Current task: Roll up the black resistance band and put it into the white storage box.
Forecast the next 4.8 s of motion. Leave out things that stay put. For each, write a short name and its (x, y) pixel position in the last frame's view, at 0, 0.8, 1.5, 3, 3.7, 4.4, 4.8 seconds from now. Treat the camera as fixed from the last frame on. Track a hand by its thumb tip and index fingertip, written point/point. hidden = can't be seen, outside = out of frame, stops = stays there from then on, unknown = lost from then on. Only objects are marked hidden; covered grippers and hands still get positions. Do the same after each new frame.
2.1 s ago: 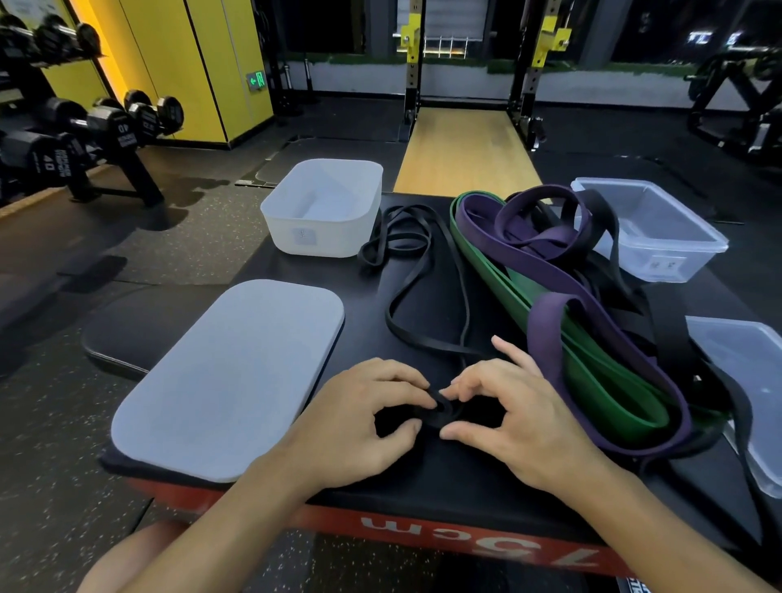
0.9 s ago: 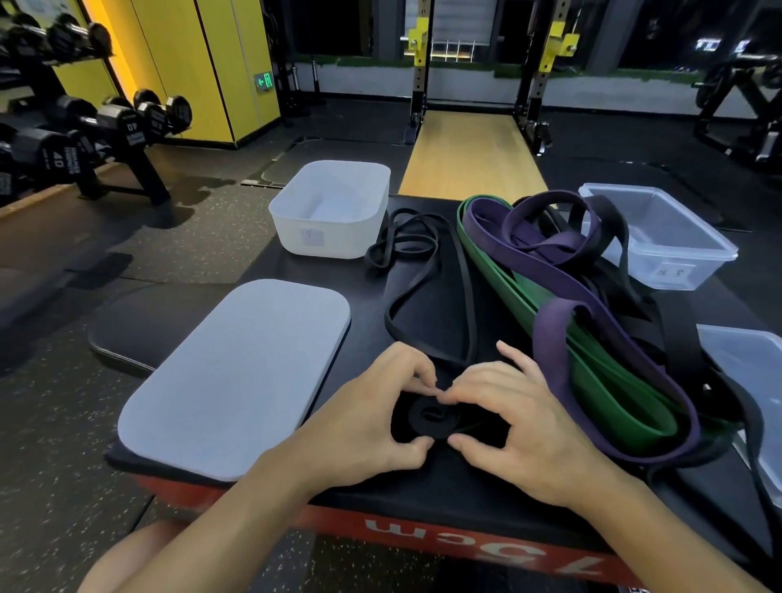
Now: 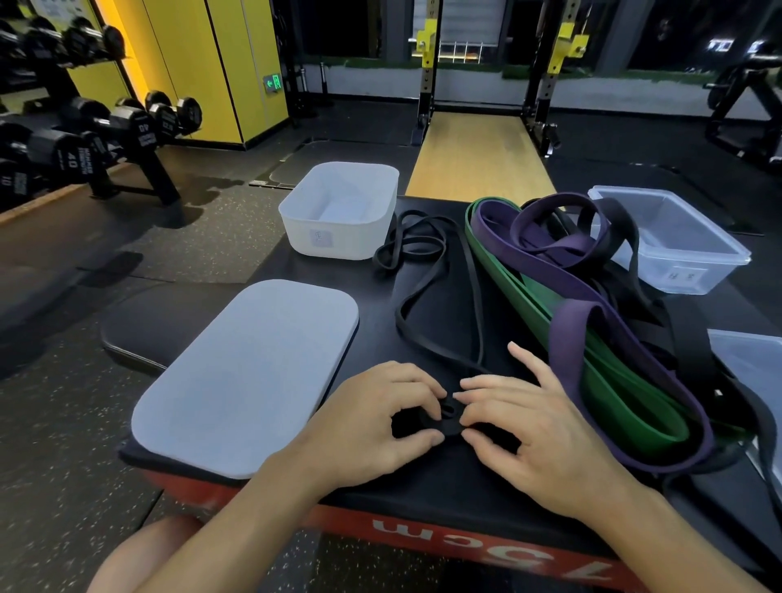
thin black resistance band: (440, 351) (446, 349) (487, 336) (504, 326) (496, 332) (487, 331) (478, 338)
left hand: (442, 432)/(442, 417) (426, 428)/(446, 423) (437, 438)/(437, 424) (455, 441)/(445, 422) (431, 432)/(442, 417) (438, 435)/(438, 420) (462, 469)/(448, 423)
right hand: (466, 432)/(462, 424) (473, 433)/(466, 424) (467, 436)/(457, 426) (465, 426)/(463, 398) (467, 424)/(460, 406) (470, 420)/(446, 375) (454, 444)/(446, 382)

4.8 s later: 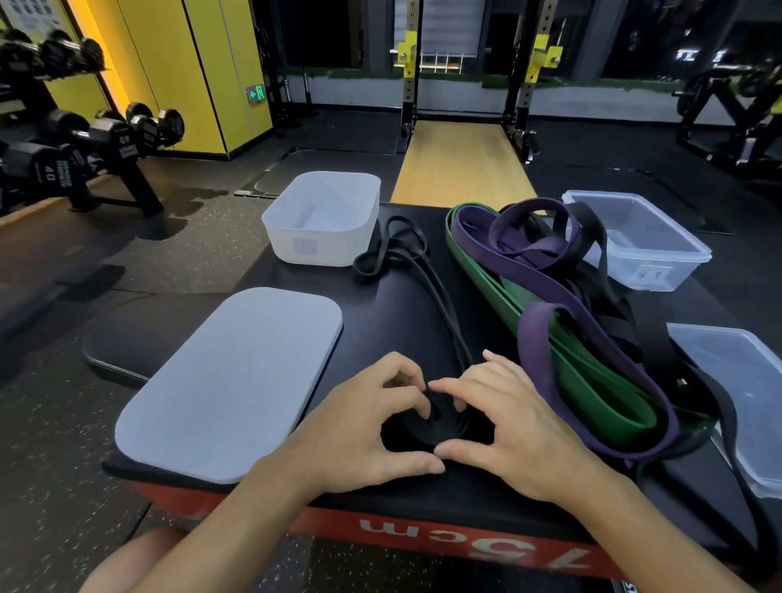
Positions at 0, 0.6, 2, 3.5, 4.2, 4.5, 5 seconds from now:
thin black resistance band: (457, 339) (454, 339) (447, 339) (450, 341) (451, 333) (451, 336) (443, 348)
left hand: (444, 465)/(430, 422) (438, 447)/(429, 426) (432, 451)/(441, 400) (436, 433)/(434, 420) (422, 423)/(427, 421) (426, 422)/(421, 414) (437, 460)/(426, 424)
right hand: (436, 442)/(428, 382) (465, 444)/(460, 421) (442, 442)/(434, 394) (431, 450)/(461, 420) (467, 423)/(439, 371) (470, 436)/(433, 372) (436, 451)/(433, 381)

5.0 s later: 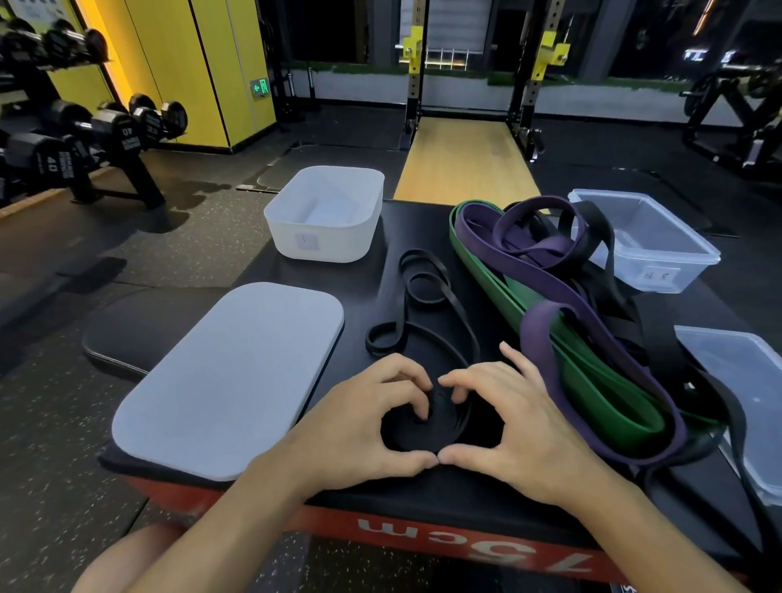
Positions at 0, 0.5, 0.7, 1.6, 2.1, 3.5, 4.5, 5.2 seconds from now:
thin black resistance band: (446, 347) (446, 349) (446, 349) (444, 338) (448, 343) (461, 366) (462, 370) (414, 353)
left hand: (439, 460)/(428, 424) (415, 451)/(422, 416) (414, 450)/(421, 417) (411, 449)/(418, 416) (394, 439)/(412, 421) (420, 452)/(397, 423) (432, 450)/(396, 427) (431, 448)/(396, 425)
right hand: (437, 451)/(435, 380) (460, 436)/(467, 415) (488, 425)/(474, 421) (476, 408)/(468, 389) (461, 434)/(453, 419) (472, 364)/(471, 355) (454, 330)/(485, 323) (419, 309)/(444, 307)

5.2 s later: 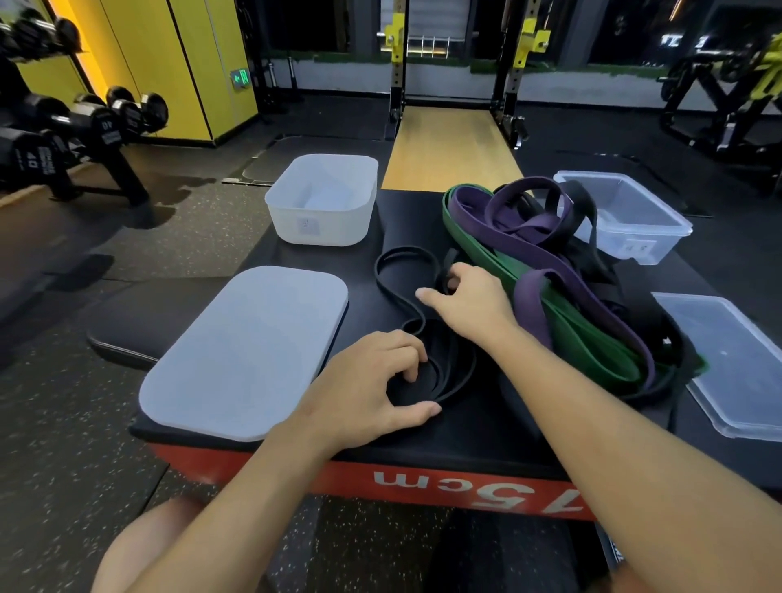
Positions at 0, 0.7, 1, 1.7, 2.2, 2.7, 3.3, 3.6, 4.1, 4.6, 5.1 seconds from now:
thin black resistance band: (418, 324) (437, 327) (443, 323) (417, 331) (414, 326) (415, 329) (417, 331) (416, 330) (405, 326) (438, 314) (418, 319)
right hand: (420, 285)/(443, 283) (430, 240)/(430, 234) (456, 249)/(463, 265) (470, 290)/(472, 282) (437, 259)/(436, 241) (453, 261)/(447, 249) (451, 302)/(475, 288) (435, 283)/(425, 279) (427, 241)/(413, 231) (434, 261)/(455, 232) (424, 336)/(452, 342)

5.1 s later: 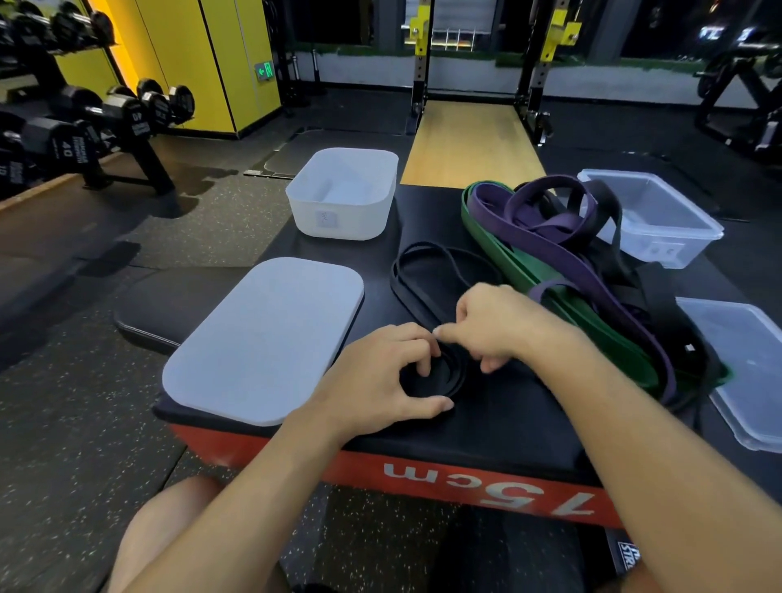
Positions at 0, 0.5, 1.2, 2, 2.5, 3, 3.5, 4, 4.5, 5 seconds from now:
thin black resistance band: (433, 314) (442, 325) (452, 333) (430, 317) (429, 321) (438, 330) (439, 324) (443, 327) (443, 322) (444, 330)
left hand: (454, 403)/(419, 380) (451, 386)/(427, 382) (425, 366)/(430, 374) (431, 369)/(430, 376) (457, 407)/(437, 378) (443, 406)/(444, 371) (437, 405)/(447, 369) (454, 420)/(454, 371) (447, 403)/(446, 362) (434, 403)/(445, 363)
right hand: (438, 332)/(466, 339) (462, 362)/(471, 355) (497, 366)/(513, 362) (437, 331)/(450, 333) (444, 348)/(435, 341) (468, 362)/(454, 350) (474, 390)/(455, 350) (468, 403)/(456, 361) (459, 405)/(456, 359) (448, 404)/(456, 344)

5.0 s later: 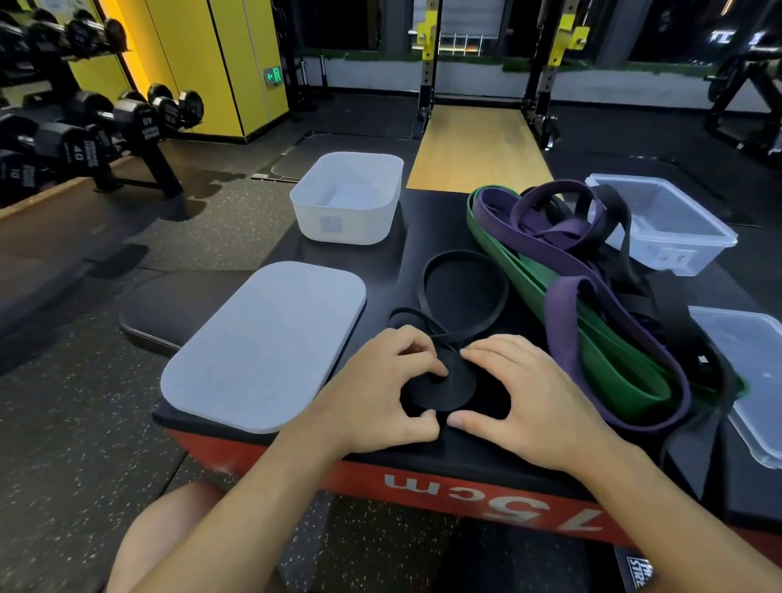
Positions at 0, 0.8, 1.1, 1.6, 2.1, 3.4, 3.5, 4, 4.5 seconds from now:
thin black resistance band: (447, 337) (453, 342) (456, 348) (457, 351) (457, 324) (452, 333) (452, 333) (456, 316) (449, 313)
left hand: (436, 412)/(448, 372) (429, 406)/(448, 374) (453, 411)/(442, 372) (430, 405)/(463, 379) (454, 392)/(465, 378) stops
right hand: (450, 414)/(460, 351) (471, 402)/(464, 360) (462, 407)/(461, 369) (480, 374)/(465, 341) (499, 274)/(497, 274) (486, 285)/(489, 290) (468, 273)/(467, 271) (452, 189)/(452, 180) (420, 192)/(417, 173)

